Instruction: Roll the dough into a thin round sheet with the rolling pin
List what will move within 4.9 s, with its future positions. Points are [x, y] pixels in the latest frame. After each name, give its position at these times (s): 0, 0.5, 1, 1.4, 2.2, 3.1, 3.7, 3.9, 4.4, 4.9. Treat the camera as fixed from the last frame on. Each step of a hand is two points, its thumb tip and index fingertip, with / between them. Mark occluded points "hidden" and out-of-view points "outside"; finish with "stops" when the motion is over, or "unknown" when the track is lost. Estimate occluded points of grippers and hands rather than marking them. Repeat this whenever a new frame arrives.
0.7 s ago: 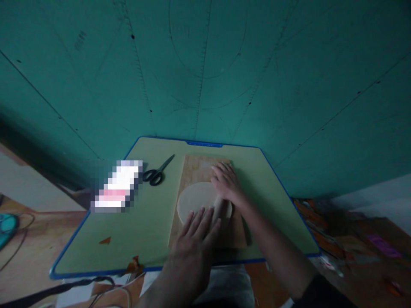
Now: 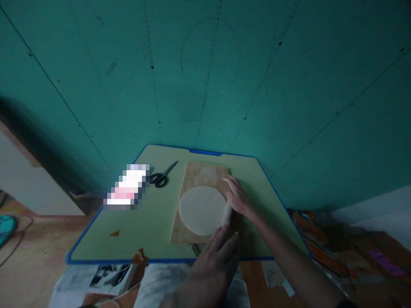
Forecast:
wooden rolling pin: [227, 214] [207, 213] [187, 200] [171, 198] [174, 197] [216, 209] [196, 207] [204, 208] [201, 197] [201, 192]
left hand: [222, 260]/[243, 246] [195, 250]/[203, 223] [181, 241]/[198, 234] [166, 236]/[176, 238] [168, 236]/[178, 240] [203, 241]/[221, 223] [184, 222]/[188, 207] [181, 229]/[195, 212] [196, 195]/[192, 183] [193, 188]/[190, 178]
right hand: [228, 190]/[219, 178] [197, 179]/[192, 172] [221, 178]/[214, 170] [210, 195]/[215, 191] [213, 199]/[215, 198] [219, 190]/[213, 180] [201, 176]/[199, 169] [215, 191]/[212, 183] [210, 187]/[209, 177] [210, 186]/[210, 176]

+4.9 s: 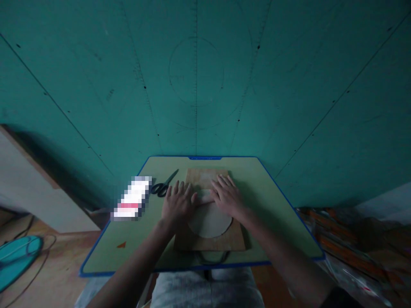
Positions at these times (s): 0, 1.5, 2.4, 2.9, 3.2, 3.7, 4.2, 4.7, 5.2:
wooden rolling pin: [203, 197] [218, 204] [219, 202] [220, 190] [218, 203] [221, 190] [216, 206] [211, 231] [200, 228]
left hand: [194, 194]/[191, 184] [217, 178]/[215, 175] [217, 178]/[212, 176] [222, 164]/[217, 168] [213, 181]/[210, 182] [225, 165]/[218, 169] [207, 196]/[205, 191] [185, 256]/[204, 231] [172, 273]/[195, 241]
right hand: [211, 190]/[211, 181] [226, 217]/[223, 199] [231, 213]/[227, 197] [240, 194]/[234, 189] [228, 218]/[226, 199] [241, 191]/[236, 187] [227, 221]/[225, 202] [226, 220]/[222, 208] [208, 204]/[201, 199]

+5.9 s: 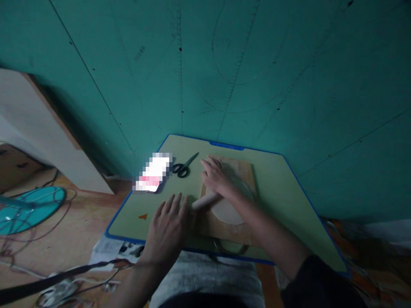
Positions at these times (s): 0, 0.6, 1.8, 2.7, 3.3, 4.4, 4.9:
wooden rolling pin: [202, 202] [219, 215] [217, 204] [214, 207] [231, 206] [232, 210] [220, 213]
black-handled scissors: [186, 166] [186, 166] [181, 174] stops
left hand: [189, 212]/[189, 198] [208, 197]/[208, 185] [205, 181]/[203, 189] [210, 186]/[208, 187] [236, 177]/[236, 167] [236, 178]/[234, 166] [215, 186]/[217, 176]
right hand: [203, 171]/[200, 161] [225, 228]/[223, 206] [235, 193]/[230, 186] [230, 231]/[219, 206] [247, 215]/[244, 198] [243, 228]/[243, 208] [231, 239]/[226, 213]

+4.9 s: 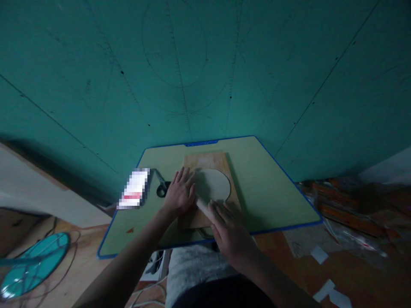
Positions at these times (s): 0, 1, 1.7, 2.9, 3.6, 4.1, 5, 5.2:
wooden rolling pin: [202, 206] [214, 197] [220, 194] [210, 197] [215, 189] [214, 184] [217, 179] [215, 184]
left hand: [194, 185]/[196, 174] [213, 174]/[213, 165] [238, 175]/[229, 168] [222, 193]/[220, 178] [206, 173]/[202, 164] [204, 168]/[204, 159] [216, 154]/[213, 156] [211, 163]/[207, 162]
right hand: [214, 226]/[204, 204] [231, 203]/[227, 187] [242, 215]/[248, 192] [226, 210]/[225, 192] [229, 181]/[230, 174] [231, 177]/[228, 172] [237, 170]/[233, 165] [230, 184]/[226, 176]

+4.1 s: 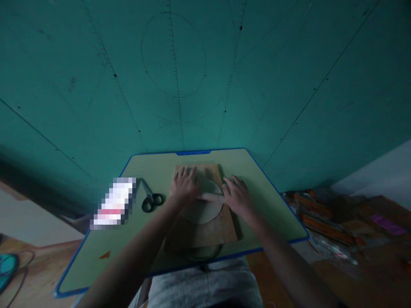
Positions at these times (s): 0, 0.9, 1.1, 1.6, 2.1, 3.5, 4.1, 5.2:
wooden rolling pin: [206, 197] [209, 191] [207, 196] [209, 187] [209, 195] [210, 199] [187, 194] [175, 203]
left hand: [196, 179]/[196, 170] [209, 164]/[205, 166] [204, 174]/[199, 173] [214, 161]/[209, 163] [205, 179]/[200, 175] [223, 232]/[220, 209] [181, 214]/[185, 195] [170, 218]/[171, 204]
right hand: [223, 190]/[220, 184] [230, 183]/[225, 177] [222, 198]/[219, 189] [229, 180]/[226, 176] [224, 189]/[222, 184] [210, 180]/[206, 173] [179, 165]/[176, 165] [164, 177]/[162, 168]

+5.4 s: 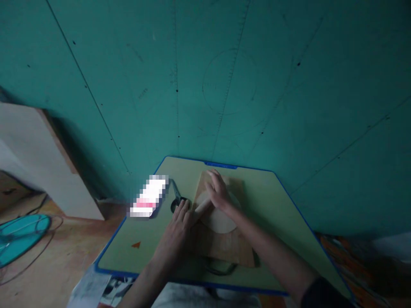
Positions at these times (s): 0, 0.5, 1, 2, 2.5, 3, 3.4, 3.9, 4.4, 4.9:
wooden rolling pin: [202, 207] [165, 198] [154, 206] [162, 204] [170, 204] [171, 205] [191, 213] [237, 268] [224, 241] [232, 257]
round dough sheet: [218, 211] [218, 211] [218, 211] [218, 211] [229, 224] [224, 226] [222, 230] stops
wooden cutting board: [222, 216] [222, 216] [221, 217] [232, 233] [233, 241] stops
left hand: [189, 222]/[195, 212] [171, 227]/[163, 226] [165, 232]/[159, 236] [169, 235]/[161, 239] [173, 237]/[166, 239] [174, 237]/[165, 241] [182, 247]/[177, 245] [223, 275]/[232, 255] [219, 240]/[212, 215] [220, 266]/[230, 243]
right hand: [210, 183]/[206, 171] [211, 189]/[207, 183] [198, 178]/[203, 171] [215, 187]/[214, 178] [244, 220]/[237, 207] [233, 221]/[229, 207] [258, 222]/[251, 207] [256, 238]/[249, 220] [239, 208]/[236, 195] [240, 245]/[235, 225]

